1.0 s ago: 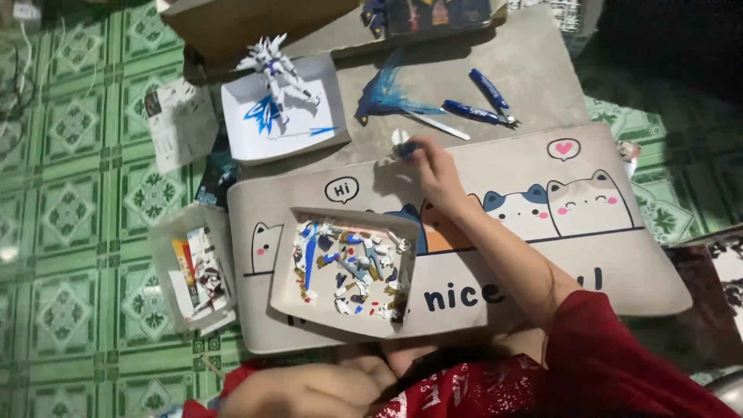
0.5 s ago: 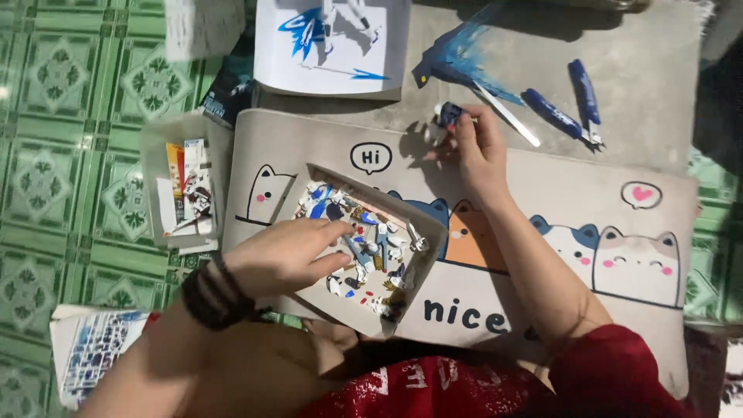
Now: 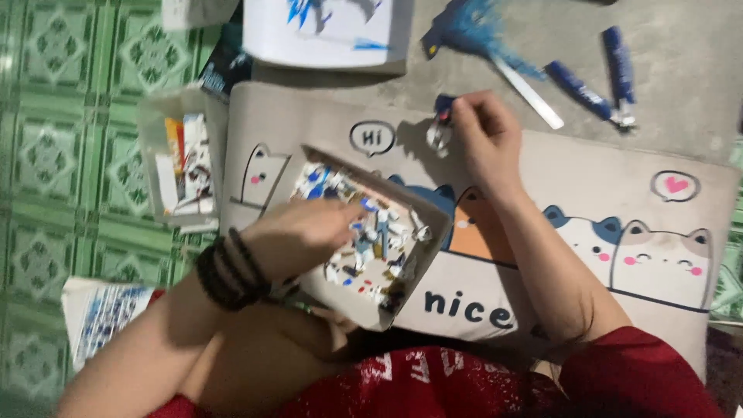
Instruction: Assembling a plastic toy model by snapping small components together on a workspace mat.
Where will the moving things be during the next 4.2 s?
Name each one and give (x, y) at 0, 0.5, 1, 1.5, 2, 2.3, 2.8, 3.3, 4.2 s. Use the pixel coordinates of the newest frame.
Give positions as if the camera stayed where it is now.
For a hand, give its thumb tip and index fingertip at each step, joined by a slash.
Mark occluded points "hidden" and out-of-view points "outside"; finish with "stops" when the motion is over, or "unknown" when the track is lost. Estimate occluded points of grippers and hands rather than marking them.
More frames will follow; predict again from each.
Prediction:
dark blue, red and white model torso: (442, 120) (451, 108) (435, 175) (409, 162) (404, 150) (406, 151) (410, 148) (412, 150) (411, 162)
small white and light blue model part: hidden hidden (380, 170) (392, 160) (381, 151) (382, 148) (388, 147) (394, 155) (396, 165)
left hand: (350, 230)/(359, 209) (344, 216)/(343, 203) (374, 183)/(379, 170) (391, 172)/(401, 150) (373, 153)/(382, 141) (380, 151)/(384, 133) (381, 152)/(387, 137) (388, 158)/(394, 151) (394, 165)/(397, 155)
right hand: (464, 102)/(456, 113) (476, 97)/(466, 98) (428, 117)/(421, 127) (405, 160)/(392, 135) (406, 163)/(399, 135) (401, 173)/(402, 128) (398, 166)/(403, 130) (401, 163)/(401, 139) (412, 165)/(396, 163)

